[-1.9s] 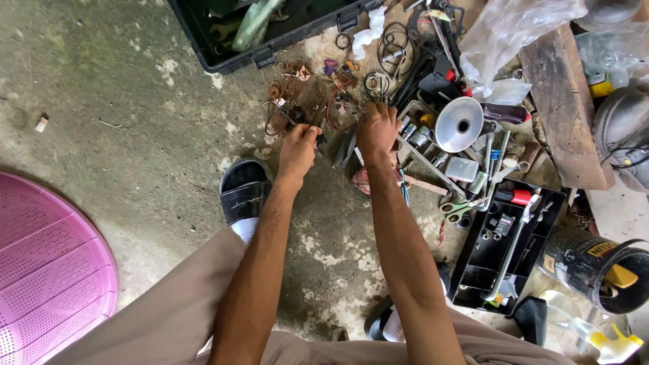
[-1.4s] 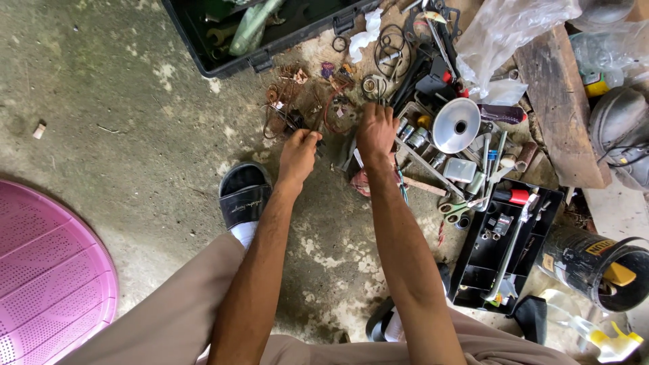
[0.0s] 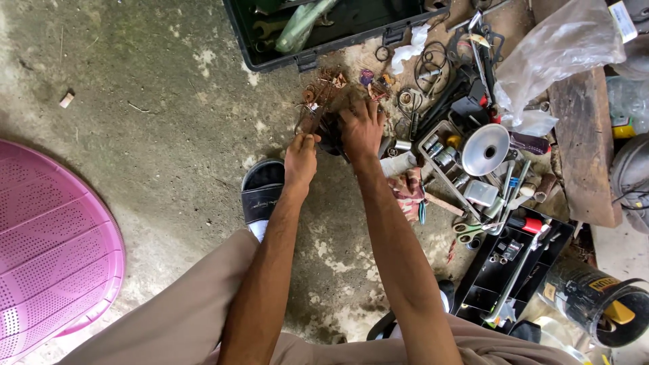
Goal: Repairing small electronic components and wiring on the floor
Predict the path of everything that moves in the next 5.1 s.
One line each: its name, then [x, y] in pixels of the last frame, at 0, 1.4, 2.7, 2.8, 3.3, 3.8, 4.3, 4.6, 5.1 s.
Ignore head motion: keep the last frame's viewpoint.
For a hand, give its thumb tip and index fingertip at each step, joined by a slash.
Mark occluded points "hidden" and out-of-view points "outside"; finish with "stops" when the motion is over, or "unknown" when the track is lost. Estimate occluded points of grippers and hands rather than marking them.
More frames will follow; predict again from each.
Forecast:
rusty metal file: [313, 120] [559, 177] outside outside outside outside outside outside outside
small metal contact piece: hidden [545, 214] outside outside outside outside outside outside outside
left hand: [306, 138]/[319, 139] [534, 186]/[546, 189] outside outside outside outside outside outside outside
right hand: [340, 118]/[342, 115] [544, 223]/[553, 214] outside outside outside outside outside outside outside

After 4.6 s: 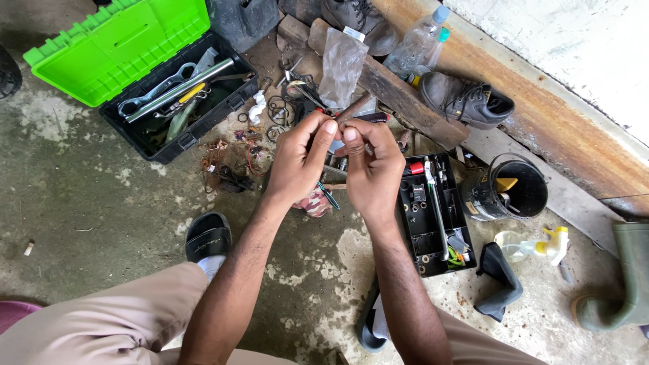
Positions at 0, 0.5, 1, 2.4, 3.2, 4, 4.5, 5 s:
rusty metal file: [347, 113] [346, 114] [351, 123] [355, 122] [353, 127] [348, 131] stops
small metal contact piece: [344, 126] [352, 122] [379, 117] [370, 121] [369, 126] stops
left hand: [331, 121]/[343, 134] [334, 124]/[340, 127] [345, 130]/[347, 126] [336, 135]/[344, 127] [341, 140]/[342, 134] [342, 139]/[343, 132] [339, 138]/[344, 135] [332, 137]/[340, 141]
right hand: [355, 127]/[343, 125] [363, 127]/[354, 123] [388, 122]/[379, 118] [380, 122]/[368, 123] [377, 126]/[366, 127] [375, 130]/[366, 127] [374, 129]/[366, 126] [369, 130]/[360, 128]

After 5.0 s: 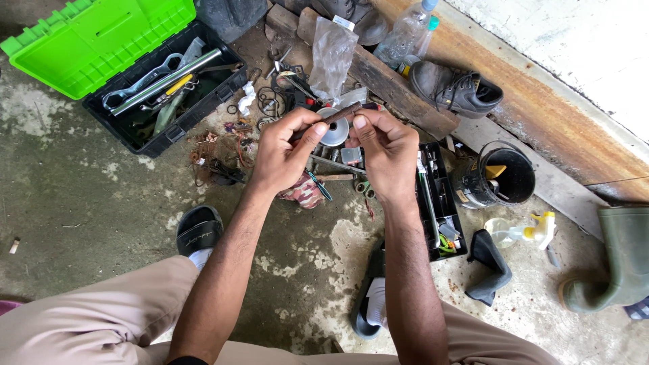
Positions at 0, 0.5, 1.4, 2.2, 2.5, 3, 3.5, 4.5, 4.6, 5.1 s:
rusty metal file: [334, 118] [333, 118] [335, 118] [328, 121] [322, 122] [273, 109] [235, 125] [225, 142] [226, 140] [231, 137]
small metal contact piece: [354, 116] [353, 117] [351, 118] [341, 120] [338, 114] hidden hidden hidden hidden hidden
left hand: [321, 125]/[329, 129] [320, 117]/[330, 130] [323, 124]/[326, 157] [317, 124]/[320, 169] [309, 123]/[319, 151] [273, 119]/[273, 118] [233, 132]/[237, 132] [224, 148]/[228, 151] [224, 147]/[228, 149] [228, 142]/[234, 144]
right hand: [358, 118]/[349, 117] [359, 119]/[350, 116] [355, 118]/[347, 114] [348, 120]/[336, 119] [344, 117]/[333, 115] [308, 140]/[310, 135] [295, 179]/[294, 175] [276, 158]/[267, 148] [277, 159]/[270, 148] [267, 152]/[266, 143]

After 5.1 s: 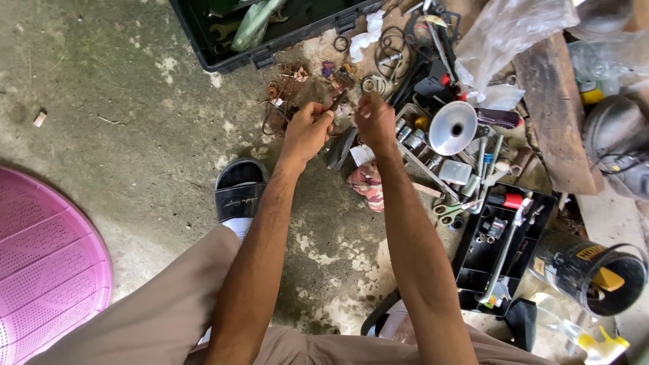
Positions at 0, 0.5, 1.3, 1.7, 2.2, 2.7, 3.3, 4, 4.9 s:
rusty metal file: [334, 104] [410, 96] [564, 295] [605, 334] [637, 364] [602, 340] [604, 341] [603, 352] outside
small metal contact piece: hidden [448, 91] [593, 304] [632, 338] outside outside outside [644, 326] outside
left hand: [329, 113]/[332, 113] [402, 103]/[411, 104] [556, 310]/[563, 285] [591, 348]/[595, 324] outside/[636, 361] [623, 349]/[624, 337] [627, 352]/[620, 338] [621, 359]/[624, 359] outside
right hand: [356, 118]/[360, 108] [450, 96]/[449, 94] [593, 314]/[602, 305] [618, 348]/[641, 340] [644, 355]/outside outside [643, 343]/outside [633, 332]/outside outside

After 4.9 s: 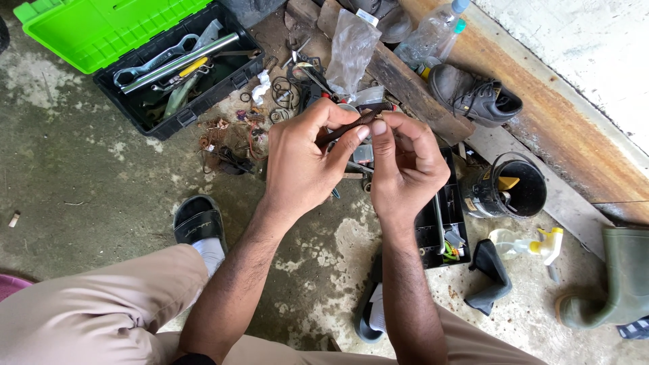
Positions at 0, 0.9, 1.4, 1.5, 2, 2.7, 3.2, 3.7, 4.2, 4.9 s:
small metal contact piece: [378, 117] [371, 120] [369, 119] stops
left hand: [362, 126]/[358, 117] [356, 121]/[358, 121] [354, 120]/[354, 127] [359, 127]/[357, 124] [358, 130]/[353, 123] [356, 130]/[351, 129] [351, 127]/[345, 125] [349, 129]/[349, 118] [353, 126]/[354, 118] [353, 124]/[351, 119]
right hand: [380, 123]/[383, 118] [375, 122]/[377, 118] [374, 123]/[376, 117] [373, 124]/[375, 119] [372, 122]/[376, 116] [371, 120]/[372, 116] stops

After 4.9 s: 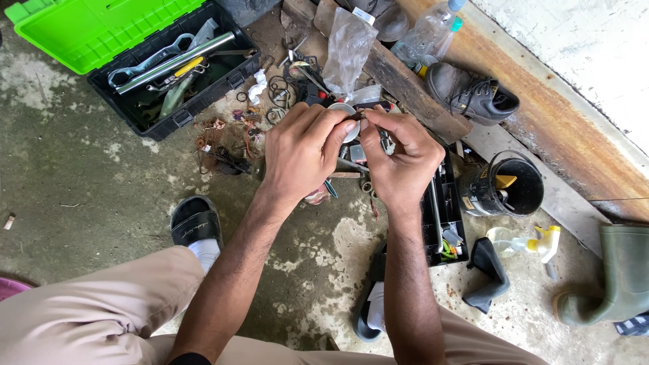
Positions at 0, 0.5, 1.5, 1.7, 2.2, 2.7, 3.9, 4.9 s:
rusty metal file: [347, 120] [344, 125] [344, 125] [346, 123] [343, 127] [350, 120] [341, 115] [331, 124]
left hand: [349, 122]/[348, 117] [353, 127]/[347, 121] [352, 128]/[344, 121] [352, 128]/[346, 125] [353, 131]/[343, 125] [350, 127]/[346, 124] [334, 121]/[339, 110] [337, 127]/[336, 121]

